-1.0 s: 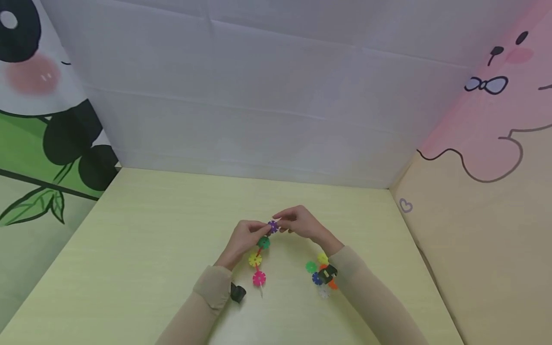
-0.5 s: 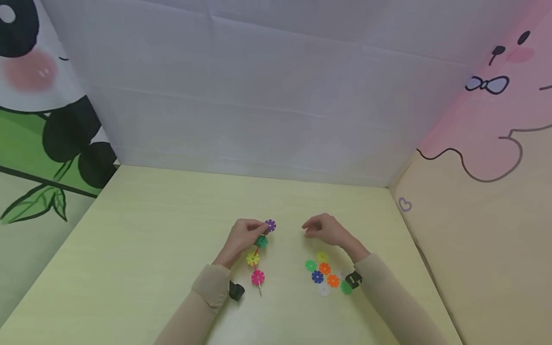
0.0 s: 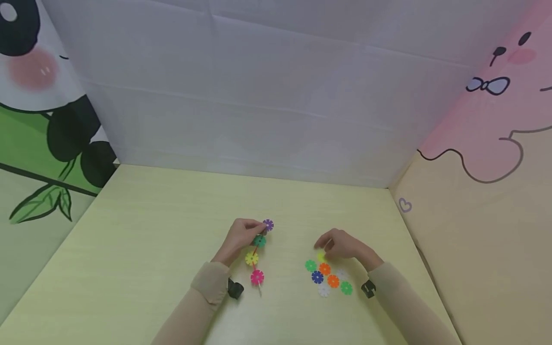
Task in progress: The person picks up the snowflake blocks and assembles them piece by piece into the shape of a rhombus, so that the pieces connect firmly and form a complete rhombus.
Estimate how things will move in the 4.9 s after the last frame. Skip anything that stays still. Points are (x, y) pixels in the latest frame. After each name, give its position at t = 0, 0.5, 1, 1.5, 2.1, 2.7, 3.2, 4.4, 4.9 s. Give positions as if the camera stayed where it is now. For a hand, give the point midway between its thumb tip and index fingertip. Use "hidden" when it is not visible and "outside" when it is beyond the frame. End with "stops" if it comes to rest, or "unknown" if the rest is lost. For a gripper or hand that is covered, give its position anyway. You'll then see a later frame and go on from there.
yellow snowflake block: (322, 257) (322, 257) (322, 255) (322, 254) (325, 249) (296, 236) (280, 238) (271, 238) (271, 237)
right hand: (313, 251) (313, 256) (314, 254) (314, 254) (316, 249) (288, 235) (273, 238) (265, 239) (265, 240)

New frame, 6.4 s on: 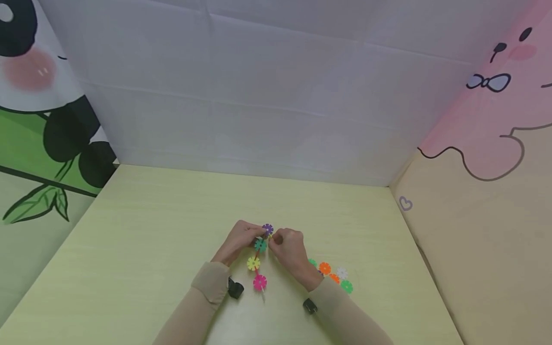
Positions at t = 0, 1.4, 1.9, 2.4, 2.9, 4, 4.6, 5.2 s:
white snowflake block: (342, 273) (342, 273) (342, 273) (342, 273) hidden (344, 274) (344, 268) (305, 253)
right hand: (264, 240) (262, 241) (261, 242) (279, 245) (311, 252) (334, 272) (338, 265) (298, 251)

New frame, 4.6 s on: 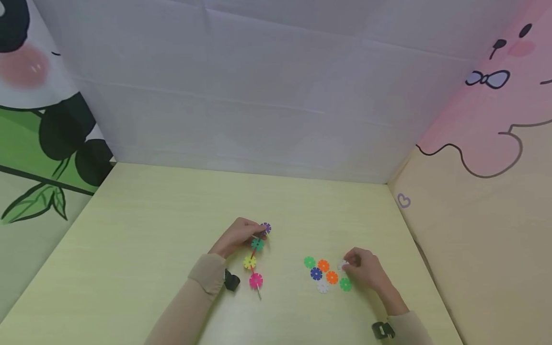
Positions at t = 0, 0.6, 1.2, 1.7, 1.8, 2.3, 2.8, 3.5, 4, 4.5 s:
white snowflake block: (342, 265) (303, 251) (280, 250) (276, 249) stops
right hand: (336, 263) (296, 249) (273, 248) (269, 247) stops

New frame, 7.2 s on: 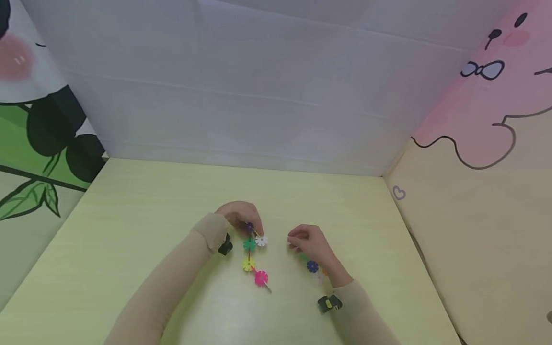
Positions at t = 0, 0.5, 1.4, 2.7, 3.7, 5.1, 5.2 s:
orange snowflake block: (320, 258) (320, 258) (320, 256) (275, 238) (268, 240) stops
right hand: (281, 238) (307, 250) (311, 256) (269, 240) (264, 243) stops

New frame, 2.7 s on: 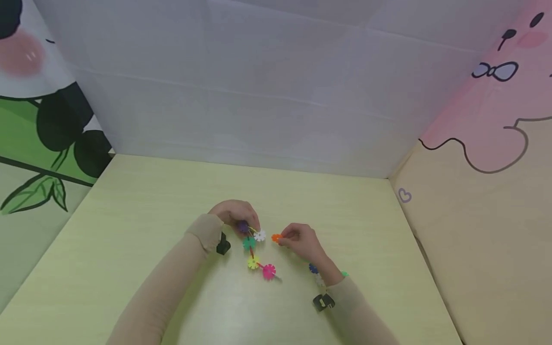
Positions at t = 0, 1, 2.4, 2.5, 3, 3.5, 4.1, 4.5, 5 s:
orange snowflake block: (277, 238) (270, 240) (269, 238) (269, 238) (268, 236) stops
right hand: (271, 240) (266, 242) (263, 242) (263, 241) (263, 239) stops

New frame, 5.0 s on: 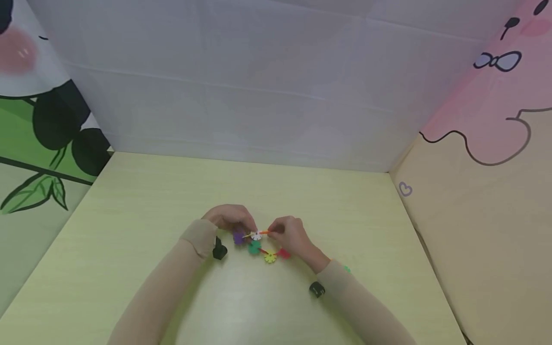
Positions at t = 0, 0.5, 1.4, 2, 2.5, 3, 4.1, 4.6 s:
light green snowflake block: hidden hidden (310, 250) (307, 235) (283, 223) (277, 222) (273, 224) (273, 224)
right hand: (260, 233) (262, 230) (302, 250) (301, 231) (277, 219) (270, 218) (267, 220) (266, 221)

